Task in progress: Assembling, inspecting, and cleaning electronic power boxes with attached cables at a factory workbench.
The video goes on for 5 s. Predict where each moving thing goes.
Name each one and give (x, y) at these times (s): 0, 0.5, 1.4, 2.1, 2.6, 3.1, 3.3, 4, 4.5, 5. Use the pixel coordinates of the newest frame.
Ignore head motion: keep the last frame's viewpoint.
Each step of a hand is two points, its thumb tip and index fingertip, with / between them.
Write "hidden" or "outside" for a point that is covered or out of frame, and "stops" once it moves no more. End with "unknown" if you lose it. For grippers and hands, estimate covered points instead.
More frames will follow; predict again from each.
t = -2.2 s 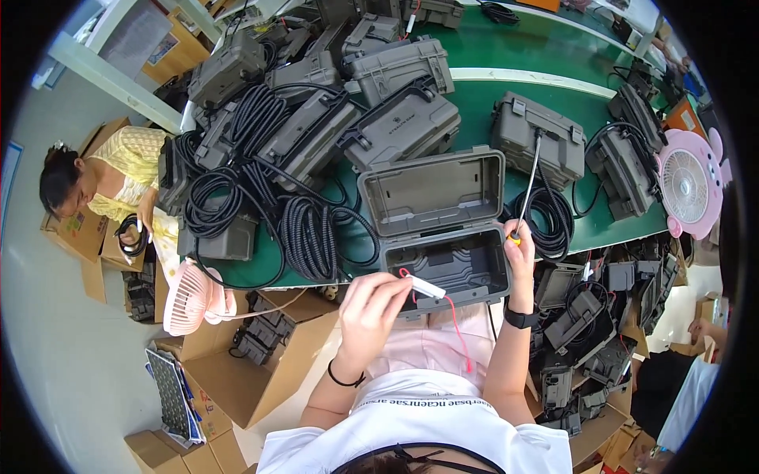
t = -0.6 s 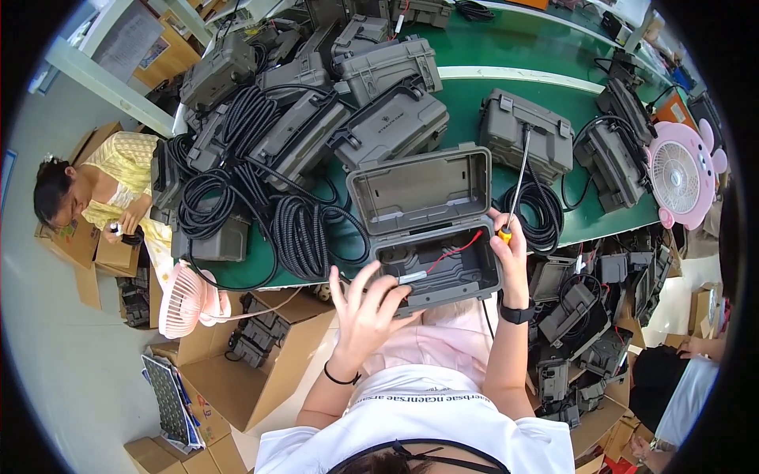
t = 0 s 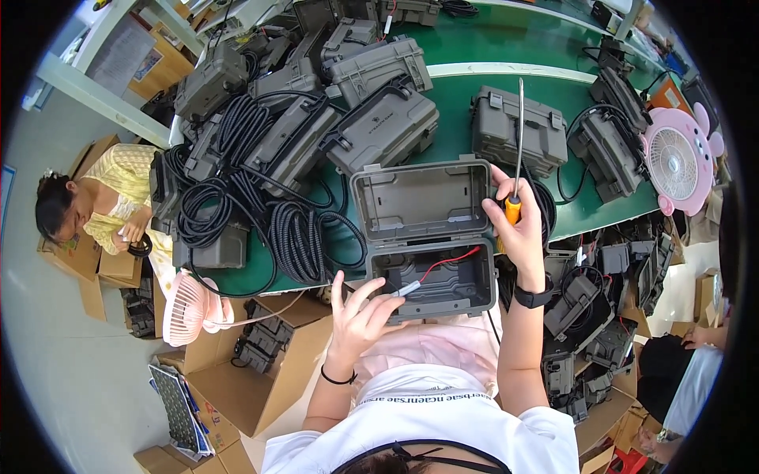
gray hinged power box with handle: (427, 245) (443, 248) (479, 212) (479, 192) (482, 190) (459, 195) (456, 195) (503, 171) (479, 183) (444, 197)
yellow-handled screwdriver: (516, 190) (556, 240) (536, 259) (570, 252) (604, 250) (647, 122) (642, 118) (636, 115) (621, 134) (614, 129)
gray latched power box: (620, 98) (620, 98) (620, 98) (620, 98) (620, 98) (629, 102) (624, 99) (610, 85) (603, 92) (603, 84)
knotted white cloth: hidden hidden hidden hidden hidden hidden hidden (629, 102) (632, 118) (627, 113)
white connector with red wire: (408, 289) (424, 277) hidden hidden hidden hidden hidden hidden hidden hidden
left hand: (405, 315)/(400, 298) (411, 295)/(366, 273) (421, 259)/(402, 258) (418, 244)/(381, 234) (407, 250)/(383, 248) (421, 264)/(422, 271) (417, 273)/(431, 278) (430, 279)/(456, 261) (438, 284)/(447, 273) (424, 271)/(422, 272)
right hand: (485, 202)/(502, 197) (508, 246)/(528, 251) (501, 274)/(515, 272) (541, 251)/(552, 253) (588, 237)/(594, 235) (640, 122)/(646, 115) (622, 120)/(640, 109) (632, 103)/(629, 100) (618, 118)/(612, 122) (620, 110)/(611, 116)

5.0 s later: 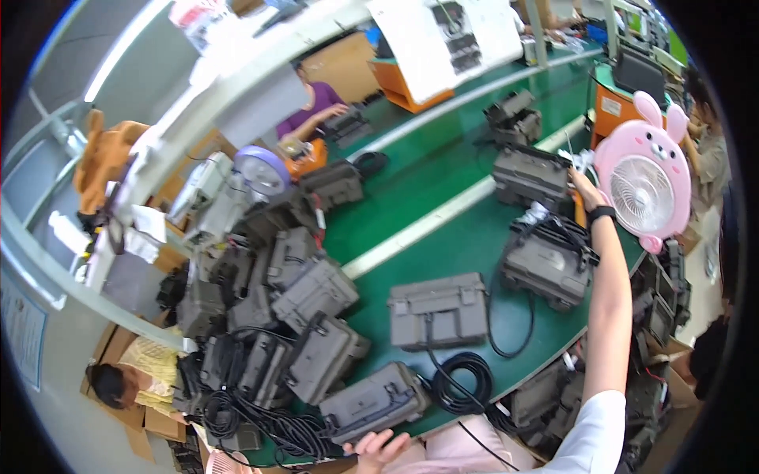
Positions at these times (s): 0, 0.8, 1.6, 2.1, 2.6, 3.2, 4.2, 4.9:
gray hinged power box with handle: (374, 405) (381, 404) (392, 405) stops
yellow-handled screwdriver: (576, 190) (578, 187) (531, 328) (467, 321) (460, 323) (466, 331) (499, 331) (523, 354)
knotted white cloth: (581, 161) (584, 166) (540, 274) (525, 292) (524, 290) (529, 292) stops
left hand: (403, 437)/(400, 439) (414, 436)/(414, 433) (403, 443)/(408, 443) (408, 360)/(407, 337) (424, 349)/(416, 315) (420, 352)/(416, 303) (431, 352)/(447, 325) (430, 353)/(439, 332)
right hand: (573, 165)/(568, 176) (572, 164)/(571, 181) (513, 304)/(512, 282) (446, 329)/(454, 294) (446, 325)/(444, 309) (457, 326)/(453, 313) (485, 333)/(491, 310) (509, 347)/(489, 325)

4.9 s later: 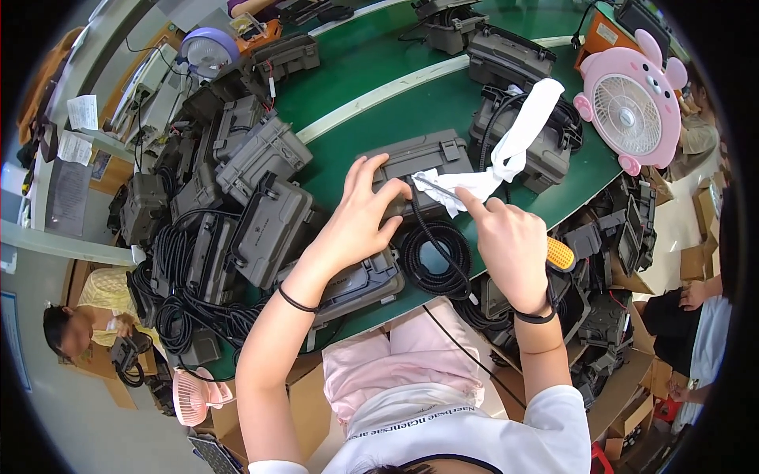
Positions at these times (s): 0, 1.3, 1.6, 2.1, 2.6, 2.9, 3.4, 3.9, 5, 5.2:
yellow-handled screwdriver: (504, 226) (509, 228) (512, 231) (511, 237) (512, 234) (505, 221) (526, 235) (513, 226) (504, 234) (509, 238)
left hand: (396, 219)/(408, 192) (397, 219)/(416, 181) (396, 218)/(421, 194) (395, 219)/(418, 197) (396, 218)/(419, 194) (395, 216)/(423, 189) (396, 215)/(422, 187) (394, 217)/(423, 189) (390, 215)/(396, 184) (389, 215)/(387, 186)
right hand: (488, 216)/(465, 187) (493, 224)/(473, 189) (496, 227)/(477, 192) (489, 239)/(468, 200) (493, 232)/(466, 193) (487, 218)/(459, 181) (512, 231)/(483, 190) (495, 225)/(467, 186) (486, 234)/(462, 198) (495, 242)/(469, 206)

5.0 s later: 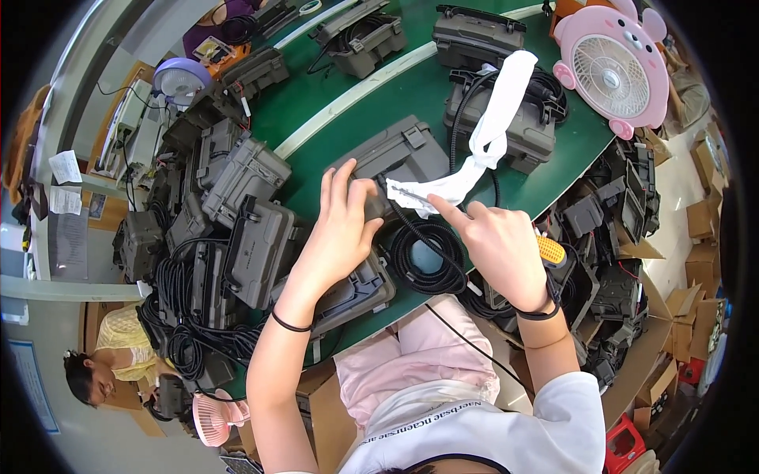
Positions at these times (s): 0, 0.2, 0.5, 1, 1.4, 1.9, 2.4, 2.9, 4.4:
yellow-handled screwdriver: (492, 225) (498, 229) (496, 218) (508, 239) (494, 234) (489, 220) (485, 234) (492, 229) (492, 257)
left hand: (373, 221)/(373, 189) (373, 221)/(363, 193) (373, 219)/(365, 192) (375, 221)/(392, 190) (375, 221)/(371, 195) unknown
right hand: (474, 227)/(442, 194) (484, 234)/(451, 201) (479, 218)/(449, 185) (497, 241)/(465, 205) (474, 232)/(443, 199) (469, 218)/(440, 182) (462, 231)/(437, 190) (478, 224)/(450, 186) (477, 255)/(450, 218)

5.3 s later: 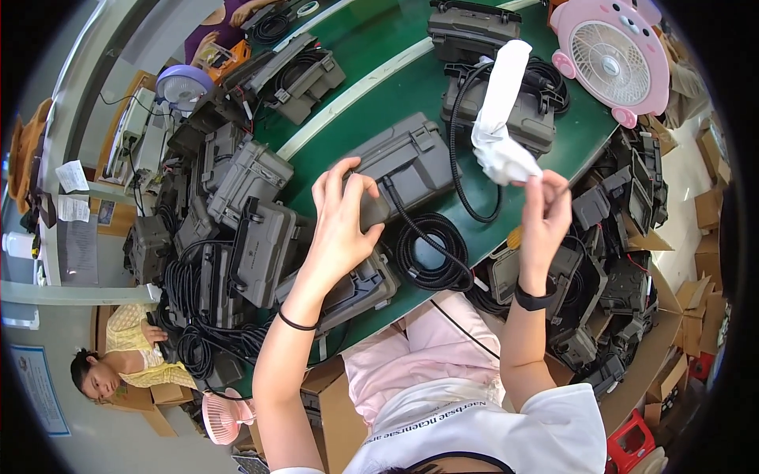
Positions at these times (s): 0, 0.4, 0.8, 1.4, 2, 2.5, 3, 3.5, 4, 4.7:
yellow-handled screwdriver: (536, 218) (550, 229) (531, 219) (446, 215) (501, 237) (486, 230) (489, 243) (493, 242) (490, 236) (484, 240)
left hand: (376, 226)/(370, 193) (371, 225)/(371, 198) (371, 224)/(367, 200) (367, 227)/(396, 197) (376, 225)/(393, 192) (372, 226)/(374, 190) (376, 224)/(372, 191) (372, 225)/(374, 193) (371, 224)/(378, 199) (376, 224)/(376, 199)
right hand: (531, 177)/(534, 174) (542, 190)/(546, 190) (488, 200)/(503, 202) (407, 201)/(420, 179) (479, 226)/(476, 212) (459, 216)/(452, 199) (465, 236)/(460, 222) (471, 233)/(459, 208) (465, 228)/(448, 204) (464, 233)/(447, 206)

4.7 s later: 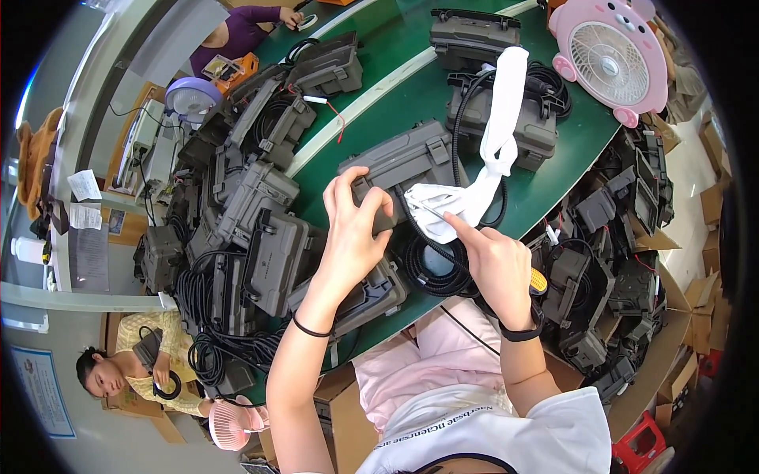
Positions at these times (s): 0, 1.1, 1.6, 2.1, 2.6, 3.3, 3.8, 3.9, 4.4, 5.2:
yellow-handled screwdriver: (490, 246) (491, 245) (488, 249) (485, 247) (483, 244) (496, 251) (490, 234) (492, 232) (503, 236) (497, 211)
right hand: (470, 240)/(453, 214) (470, 236)/(455, 215) (469, 240)/(452, 217) (469, 244)/(450, 215) (468, 238)/(449, 209) (477, 248)/(453, 218) (471, 232)/(448, 200) (474, 231)/(449, 198) (481, 241)/(451, 210) (471, 218)/(485, 196)

